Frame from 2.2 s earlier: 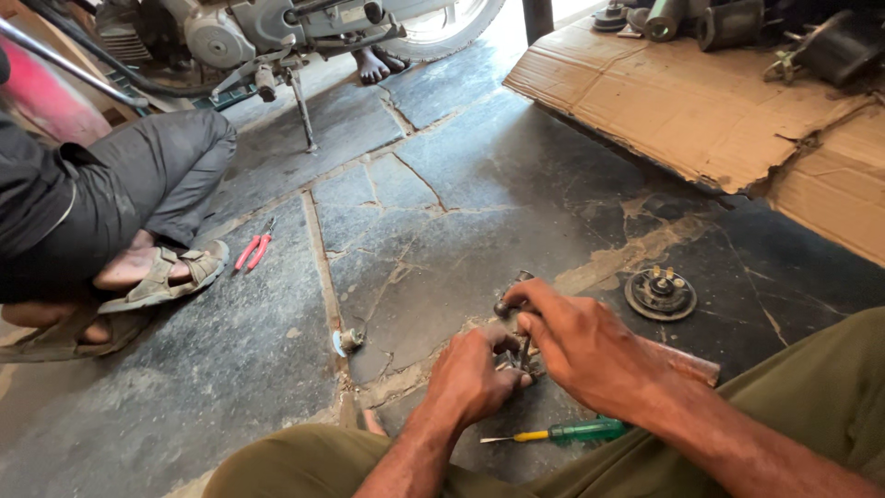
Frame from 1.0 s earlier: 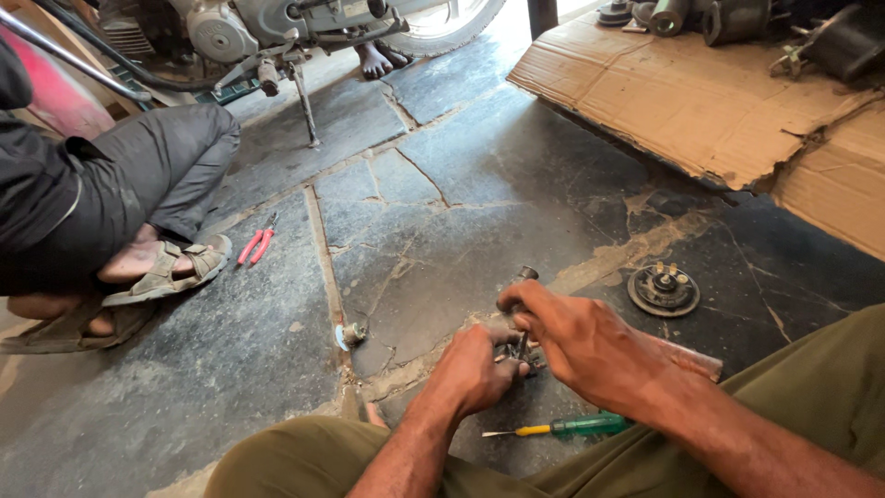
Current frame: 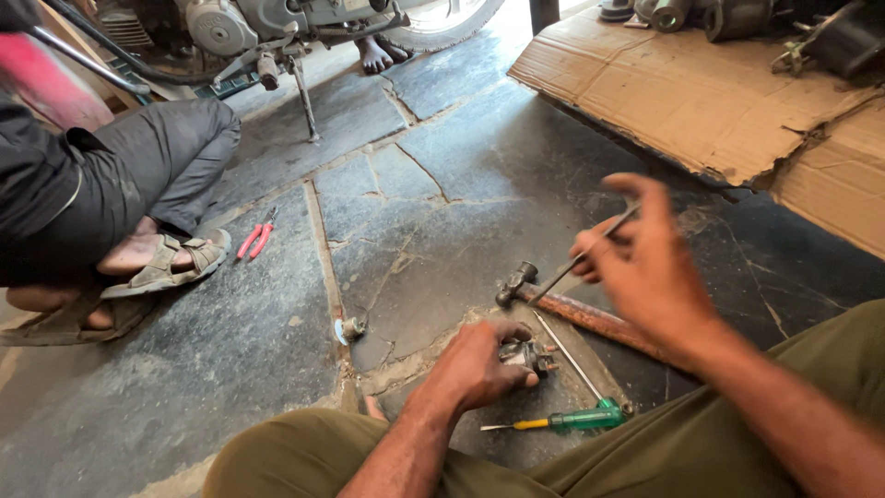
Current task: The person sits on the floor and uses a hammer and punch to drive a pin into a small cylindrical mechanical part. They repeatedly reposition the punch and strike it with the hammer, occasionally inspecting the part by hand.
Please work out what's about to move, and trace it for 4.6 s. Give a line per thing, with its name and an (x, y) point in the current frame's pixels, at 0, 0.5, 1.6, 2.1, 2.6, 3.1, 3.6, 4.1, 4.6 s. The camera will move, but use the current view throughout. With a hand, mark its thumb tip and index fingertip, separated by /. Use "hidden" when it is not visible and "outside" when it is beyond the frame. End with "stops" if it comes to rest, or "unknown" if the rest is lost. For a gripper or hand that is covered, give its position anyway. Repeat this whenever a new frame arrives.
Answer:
ball-peen hammer with wooden handle: (595, 320) (595, 320) (595, 320) (595, 320) (595, 320) (595, 320) (595, 320) (595, 320) (571, 340)
thin metal punch: (584, 255) (566, 296) (533, 339) (533, 335) (526, 321) (511, 328) (496, 358) (499, 337) (514, 339)
small cylindrical metal part: (524, 357) (528, 363) (536, 378) (538, 370) (538, 366) (524, 372) (515, 402) (514, 388) (524, 381)
left hand: (532, 379)/(525, 334) (533, 379)/(519, 332) (528, 396)/(519, 353) (528, 351)/(532, 335) (525, 336)/(524, 341) (521, 337)/(516, 341) (508, 370)/(508, 373) (511, 358)/(510, 358) (522, 351)/(522, 350)
right hand: (589, 238)/(611, 185) (569, 281)/(573, 235) (525, 324)/(520, 285) (524, 327)/(516, 292) (518, 313)/(505, 270) (529, 475)/(577, 470) (583, 484)/(611, 484) (596, 410)/(608, 408) (585, 356)/(586, 320)

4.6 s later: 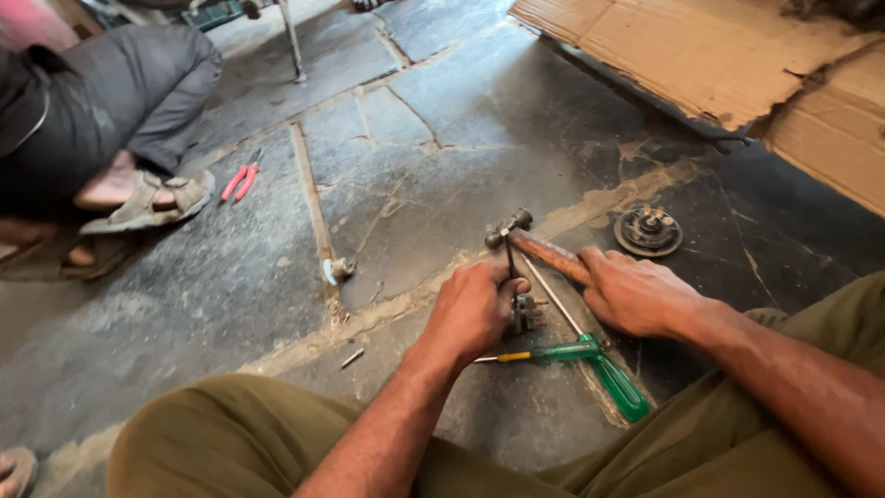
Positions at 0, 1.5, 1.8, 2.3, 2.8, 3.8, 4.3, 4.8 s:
ball-peen hammer with wooden handle: (574, 268) (623, 242) (590, 287) (574, 251) (571, 254) stops
thin metal punch: (512, 270) (526, 276) (525, 271) (529, 277) (555, 368) (524, 287) (532, 258) (527, 280)
small cylindrical metal part: (519, 313) (530, 315) (531, 316) (529, 308) (538, 325) (499, 273) (495, 268) (487, 269)
left hand: (519, 282)/(519, 282) (530, 289)/(527, 286) (533, 287)/(533, 282) (547, 307)/(527, 285) (556, 366)/(527, 311) (529, 301)/(511, 275) (535, 287)/(518, 271) (518, 294)/(477, 261)
right hand: (584, 293)/(588, 257) (713, 355)/(707, 290) (660, 358)/(649, 303) (583, 278)/(597, 256) (580, 272)/(593, 256) (540, 291)/(566, 310) (551, 267)/(565, 299) (545, 288)/(545, 282)

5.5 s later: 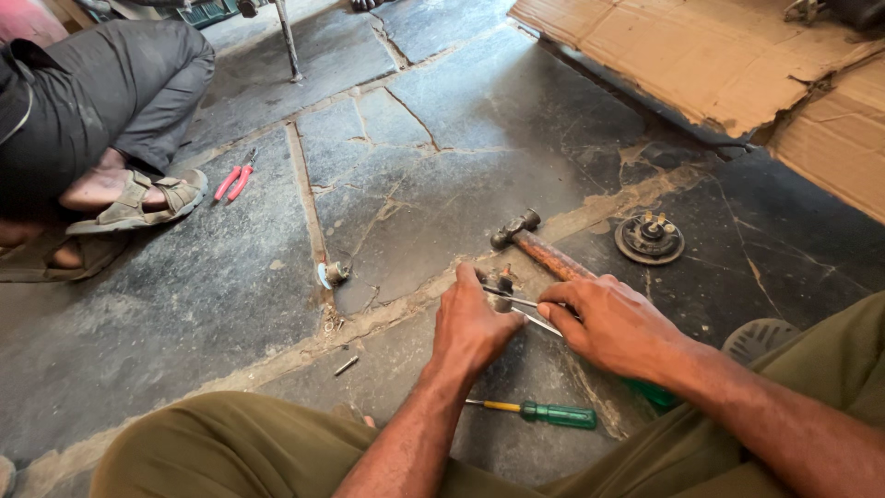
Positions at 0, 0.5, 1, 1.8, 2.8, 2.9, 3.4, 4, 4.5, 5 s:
ball-peen hammer with wooden handle: (567, 270) (567, 270) (567, 270) (567, 270) (567, 270) (567, 270) (567, 270) (567, 270) (572, 258) (632, 179)
thin metal punch: (526, 302) (542, 292) (523, 287) (489, 279) (517, 286) (519, 287) (512, 297) (498, 278) (496, 267) (496, 271)
small cylindrical metal part: (495, 289) (501, 304) (499, 303) (491, 299) (507, 326) stops
left hand: (519, 316)/(480, 279) (528, 336)/(498, 289) (524, 337)/(498, 291) (505, 303)/(498, 285) (508, 360)/(493, 302) (512, 360)/(493, 303) (511, 339)/(508, 294) (514, 294)/(514, 292) stops
right hand: (541, 309)/(543, 304) (546, 294)/(536, 274) (529, 299)/(515, 261) (491, 282)/(488, 265) (515, 276)/(508, 247) (513, 281)/(509, 251) (505, 293)/(500, 269) (551, 265)/(570, 245) (570, 283)/(586, 263) (592, 176)/(594, 186)

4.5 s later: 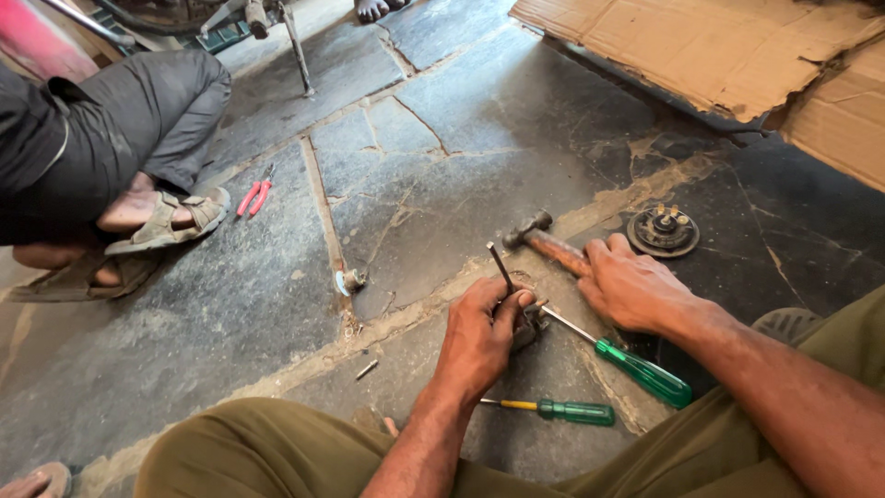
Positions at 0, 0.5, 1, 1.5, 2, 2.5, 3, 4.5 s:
ball-peen hammer with wooden handle: (575, 261) (609, 186) (562, 300) (565, 301) (589, 280) (616, 237) (589, 237) (582, 292)
thin metal punch: (503, 273) (504, 276) (512, 283) (515, 287) (510, 279) (505, 275) (510, 278) (520, 287)
right hand: (581, 284)/(597, 262) (592, 178)/(596, 188) (572, 306)/(567, 242) (587, 307)/(585, 222) (616, 322)/(613, 240) (632, 283)/(638, 189) (596, 276)/(608, 195) (599, 337)/(599, 246)

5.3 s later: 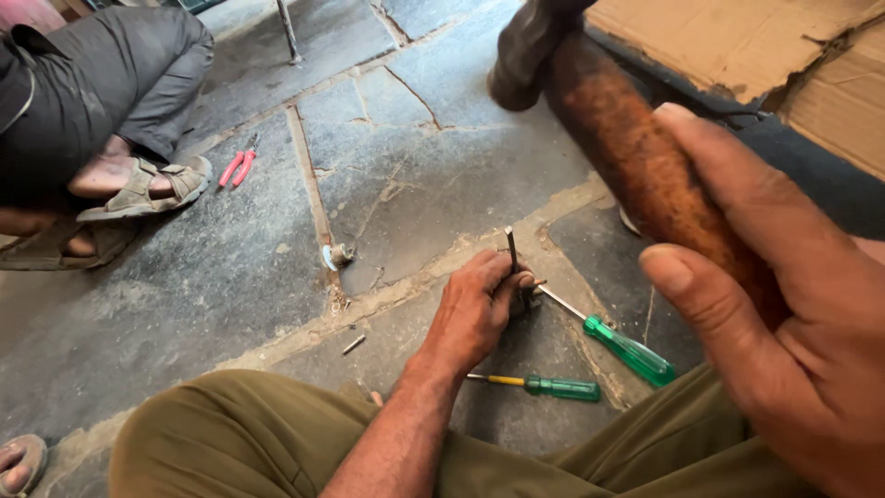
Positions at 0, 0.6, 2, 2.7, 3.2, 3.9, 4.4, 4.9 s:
ball-peen hammer with wooden handle: (643, 159) (598, 219) (613, 260) stops
thin metal punch: (513, 256) (510, 253) (497, 266) (529, 211) (520, 256) (523, 273) (531, 281) (560, 297)
small cylindrical metal part: (523, 297) (521, 296) (492, 269) (485, 251) (475, 254) (490, 267) (505, 276) (523, 289)
left hand: (525, 278)/(521, 276) (523, 277)/(517, 275) (489, 290)/(464, 254) (519, 272)/(501, 257) (503, 271)/(465, 254) (504, 286)/(467, 254) (501, 301)/(485, 260) (548, 323)/(507, 273)
right hand: (670, 258)/(687, 134) (591, 272)/(585, 178) (518, 294)/(529, 320) (547, 230)/(557, 273) (542, 268)/(532, 269) (540, 283)/(528, 268) (543, 302)/(529, 282) (562, 310)/(546, 292)

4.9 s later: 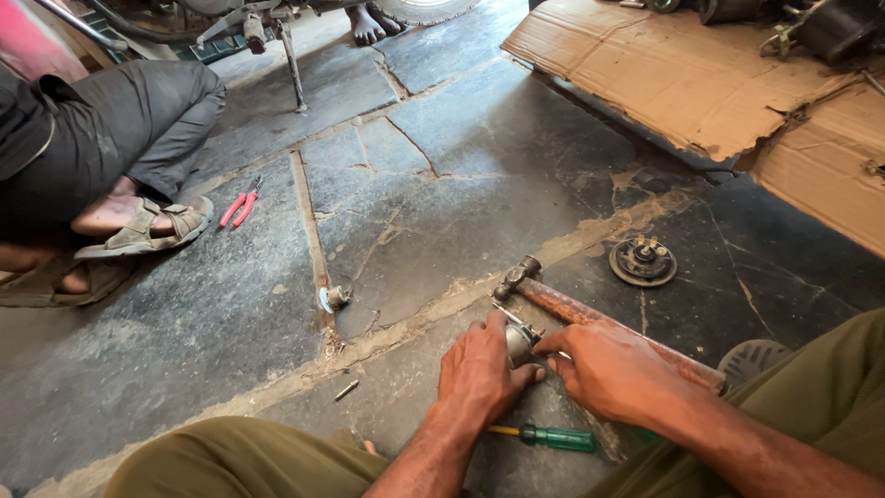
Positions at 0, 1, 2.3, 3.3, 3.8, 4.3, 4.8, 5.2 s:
thin metal punch: (553, 351) (534, 322) (536, 316) (527, 329) (518, 319) (530, 308) (563, 350) (559, 350)
left hand: (542, 376)/(501, 325) (535, 369)/(507, 321) (533, 362)/(506, 322) (528, 348)/(499, 313) (527, 359)/(506, 316) stops
right hand: (555, 364)/(540, 345) (524, 334)/(526, 327) (528, 328)/(534, 330) (524, 346)/(526, 338) (517, 340)/(519, 332) (521, 323)/(523, 321) (537, 355)/(533, 341) (541, 354)/(542, 337)

